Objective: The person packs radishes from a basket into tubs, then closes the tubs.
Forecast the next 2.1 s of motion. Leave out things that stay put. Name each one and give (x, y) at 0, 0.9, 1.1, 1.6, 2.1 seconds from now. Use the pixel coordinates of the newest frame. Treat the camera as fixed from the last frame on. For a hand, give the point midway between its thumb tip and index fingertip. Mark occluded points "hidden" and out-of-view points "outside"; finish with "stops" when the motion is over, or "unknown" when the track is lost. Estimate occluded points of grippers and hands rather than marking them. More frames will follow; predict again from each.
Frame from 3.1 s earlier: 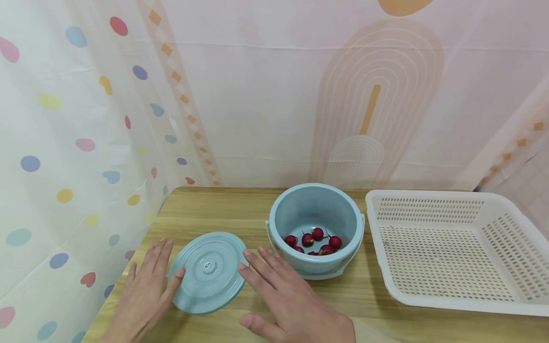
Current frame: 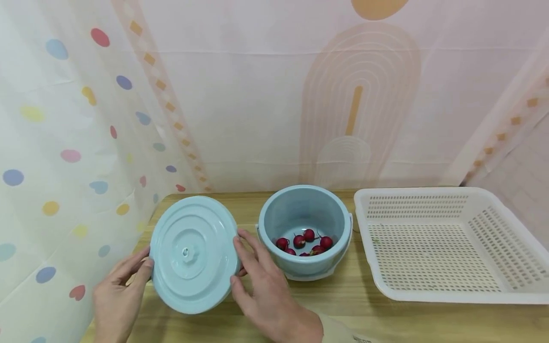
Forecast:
light blue round lid: (194, 254) (246, 233) (259, 228) (288, 220) (302, 219)
left hand: (139, 251) (187, 233) (200, 230) (229, 225) (245, 225)
right hand: (221, 257) (279, 232) (292, 226) (321, 215) (333, 212)

